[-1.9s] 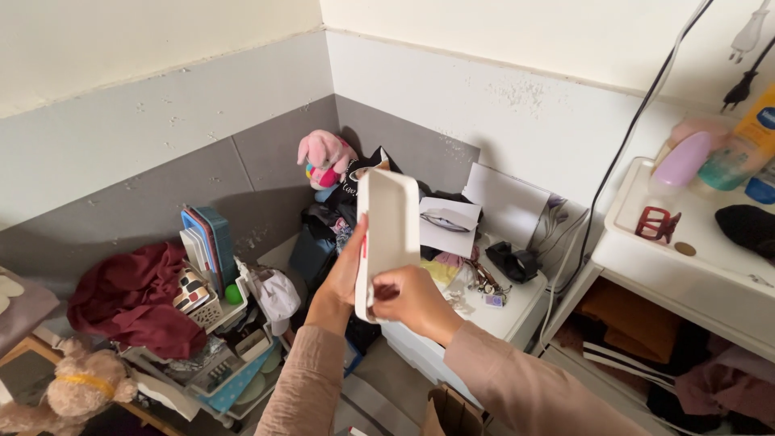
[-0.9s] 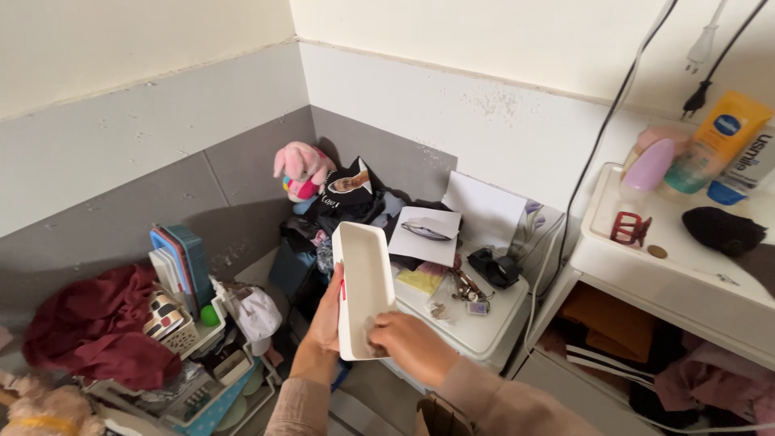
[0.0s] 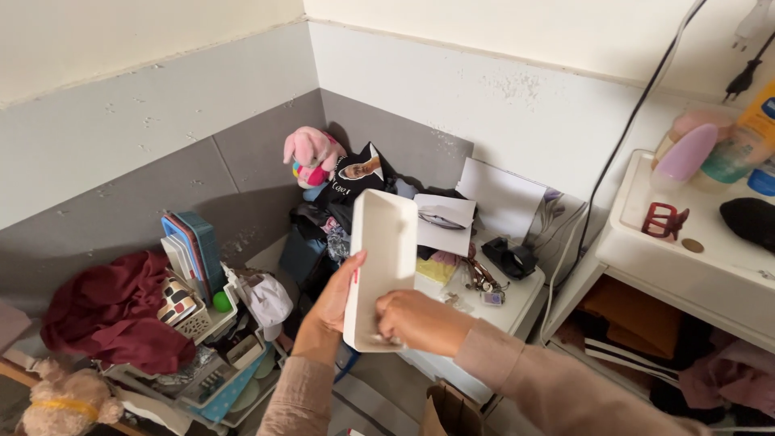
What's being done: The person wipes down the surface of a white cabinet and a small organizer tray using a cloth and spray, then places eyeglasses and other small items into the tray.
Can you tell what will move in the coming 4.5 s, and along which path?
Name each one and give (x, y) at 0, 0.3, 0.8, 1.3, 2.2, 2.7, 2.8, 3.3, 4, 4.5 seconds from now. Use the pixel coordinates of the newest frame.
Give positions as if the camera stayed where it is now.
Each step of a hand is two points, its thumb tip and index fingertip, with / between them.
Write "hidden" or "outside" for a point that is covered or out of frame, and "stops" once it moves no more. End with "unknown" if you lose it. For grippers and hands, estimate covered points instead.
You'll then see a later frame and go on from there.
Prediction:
white rectangular organizer tray: (381, 270) (395, 258) (408, 260) (426, 262) (420, 288) (417, 305) (427, 326) (418, 320) (423, 339) (425, 348)
crumpled white wipe: (379, 325) (389, 278) hidden hidden (446, 347) (439, 338) (440, 302) (432, 348) (464, 233) (450, 243)
left hand: (363, 254)/(389, 257) (372, 238)/(402, 243) (404, 244)/(422, 247) (429, 246)/(435, 241) (429, 289)/(417, 266) (427, 305)/(416, 288) (427, 318)/(425, 305) (397, 301)/(414, 295) (377, 286)/(427, 285) (416, 317)/(433, 324)
right hand: (396, 337)/(395, 342) (404, 277)/(400, 272) (432, 283)/(425, 273) (458, 306)/(452, 289) (469, 364)/(439, 353) (442, 335)/(429, 333) (440, 302)/(423, 297) (423, 347)/(414, 340) (477, 239)/(461, 227) (456, 283)/(439, 273)

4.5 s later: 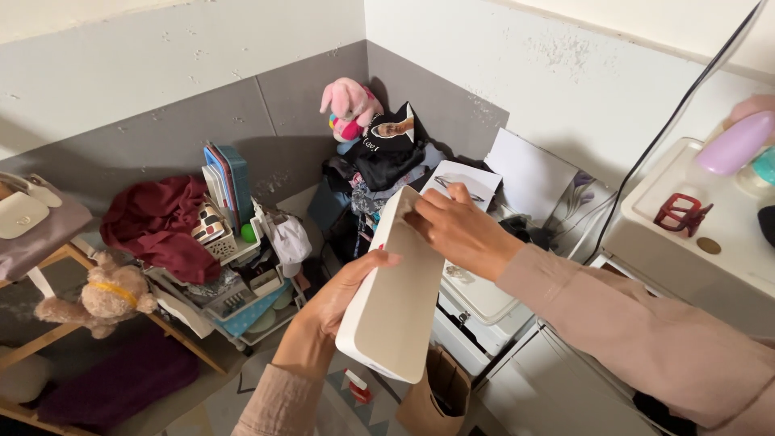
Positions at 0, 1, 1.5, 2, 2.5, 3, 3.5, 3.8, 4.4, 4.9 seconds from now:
white rectangular organizer tray: (395, 286) (412, 291) (410, 295) (414, 290) (419, 290) (417, 282) (410, 278) (419, 293) (401, 293) (420, 308)
crumpled white wipe: (433, 193) (401, 208) (386, 271) hidden hidden hidden hidden hidden (462, 211) (457, 230)
left hand: (389, 255)/(408, 268) (383, 283)/(412, 291) (358, 263)/(415, 260) (387, 263)/(419, 277) (423, 275)/(410, 253) (422, 262)/(415, 250) (402, 263)/(419, 260) (416, 271)/(418, 275) (378, 262)/(413, 270) (439, 302)/(423, 270)
right hand: (437, 233)/(423, 223) (421, 244)/(405, 218) (393, 285)/(390, 275) (402, 250)/(392, 219) (418, 254)/(420, 236) (417, 248)/(416, 231) (439, 296)/(423, 270) (428, 248)/(419, 235) (470, 221)/(464, 212) (427, 272)/(420, 254)

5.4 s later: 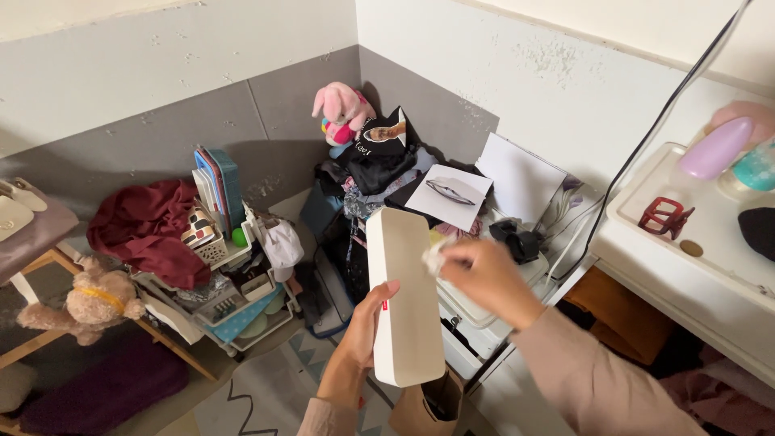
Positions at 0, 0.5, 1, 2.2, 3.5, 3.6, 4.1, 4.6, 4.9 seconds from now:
white rectangular organizer tray: (404, 297) (399, 289) (389, 278) (384, 284) (382, 267) (381, 266) (376, 253) (397, 251) (372, 257)
crumpled white wipe: (436, 256) (427, 295) (419, 335) (389, 318) (407, 306) (410, 290) (391, 314) (395, 304) (398, 297)
left hand: (392, 284)/(414, 289) (396, 282)/(400, 268) (382, 277)/(402, 264) (334, 262)/(402, 238) (342, 239)/(396, 232) (327, 235)/(387, 223) (334, 217)/(385, 220) (370, 207)/(414, 220) (332, 204)/(389, 212)
right hand: (442, 268)/(438, 260) (430, 309)/(417, 283) (425, 338)/(420, 338) (399, 340)/(393, 327) (443, 341)/(410, 337) (433, 308)/(414, 303) (427, 331)/(404, 326) (427, 341)/(418, 326) (431, 311)/(404, 319)

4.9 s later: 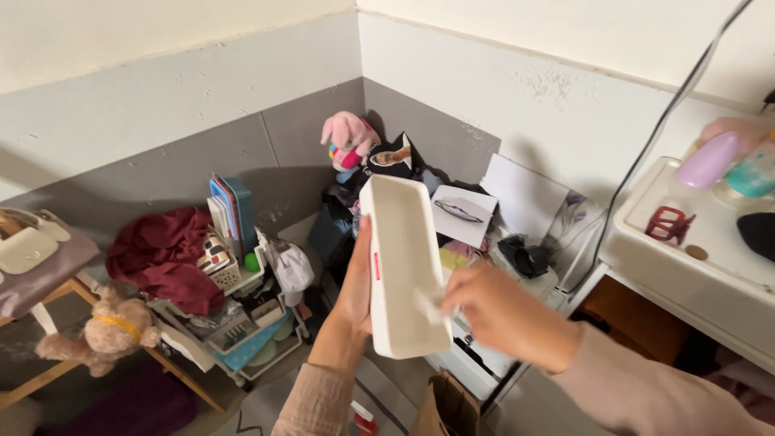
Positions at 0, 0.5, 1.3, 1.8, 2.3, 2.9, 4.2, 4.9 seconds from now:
white rectangular organizer tray: (404, 266) (366, 258) (372, 272) (385, 282) (376, 299) (398, 308) (385, 273) (398, 332)
crumpled white wipe: (430, 305) (410, 275) (385, 237) (437, 219) (377, 292) (427, 237) (460, 248) (444, 273)
left hand: (367, 216)/(419, 223) (328, 217)/(376, 209) (369, 255)/(378, 251) (351, 252)/(396, 243) (367, 272)/(390, 271) (376, 289)/(374, 242) (369, 284)/(342, 264) (378, 330)/(389, 306)
right hand: (463, 318)/(437, 326) (383, 268)/(378, 247) (384, 221)/(374, 219) (445, 232)/(438, 224) (398, 330)/(383, 294) (422, 243)/(426, 222) (466, 248)/(446, 240) (459, 245)/(436, 242)

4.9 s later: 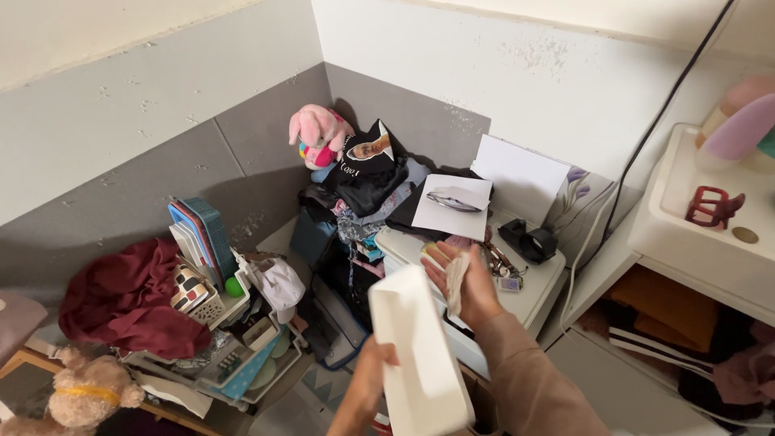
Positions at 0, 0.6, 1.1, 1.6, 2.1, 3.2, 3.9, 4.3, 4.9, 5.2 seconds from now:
white rectangular organizer tray: (419, 355) (414, 302) (416, 290) (432, 285) (436, 276) (443, 288) (443, 284) (442, 284) (438, 275) (428, 259)
crumpled white wipe: (457, 277) (466, 272) (471, 269) (475, 261) stops
bunch of wristwatches: (498, 259) (498, 259) (498, 259) (489, 241) (489, 248) (424, 253) (437, 248) (434, 248) (431, 240) (421, 226)
bunch of small batteries: hidden hidden hidden hidden hidden (488, 250) (487, 259) (475, 260) (450, 261) (443, 283)
left hand: (398, 359)/(402, 324) (396, 305)/(411, 293) (407, 288)/(416, 285) (418, 275)/(429, 276) (418, 266)/(435, 267) (419, 265)/(446, 273) (419, 264)/(446, 266) (416, 266)/(443, 269) (414, 259)/(445, 266) (408, 250)/(431, 249)
right hand: (469, 244)/(440, 242) (417, 310)/(429, 288) (472, 280)/(474, 275) (470, 256)/(498, 240) (482, 267)/(500, 248) (432, 259)/(421, 243) (484, 269)/(494, 258) (483, 261)/(481, 251) (449, 269)/(446, 264) (438, 291)/(433, 286)

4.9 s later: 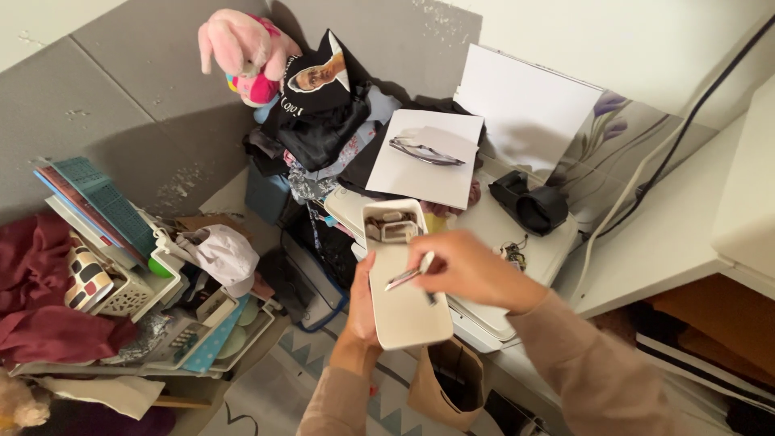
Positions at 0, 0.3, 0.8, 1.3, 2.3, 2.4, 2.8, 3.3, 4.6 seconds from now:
white rectangular organizer tray: (406, 274) (392, 248) (402, 258) (403, 261) (404, 270) (405, 272) (418, 277) (419, 278) (342, 257)
bunch of wristwatches: (392, 226) (380, 204) (389, 211) (390, 211) (392, 221) (392, 222) (403, 220) (408, 221) (324, 202)
bunch of small batteries: (414, 274) (405, 306) (414, 304) (417, 322) (416, 332) (416, 334) (423, 341) (423, 346) (332, 314)
small purple square case: (514, 269) (514, 269) (516, 268) (453, 271) (412, 311) (411, 312) (421, 317) (421, 322) (337, 294)
dark metal keychain trinkets: (513, 254) (513, 254) (513, 254) (510, 261) (505, 270) (507, 249) (408, 263) (407, 297) (336, 261)
left hand: (371, 254)/(416, 258) (364, 237)/(397, 233) (371, 245)/(408, 235) (374, 254)/(408, 237) (376, 260)/(412, 249) (377, 262)/(415, 252) (388, 263)/(423, 267) (388, 261)/(403, 280) (310, 243)/(352, 241)
right hand: (417, 275)/(413, 266) (401, 307)/(395, 300) (513, 285)/(511, 259) (460, 271)/(452, 262) (503, 266)/(505, 256) (495, 254)/(497, 247) (405, 267)/(405, 263) (421, 289)/(412, 280) (441, 163)/(436, 152)

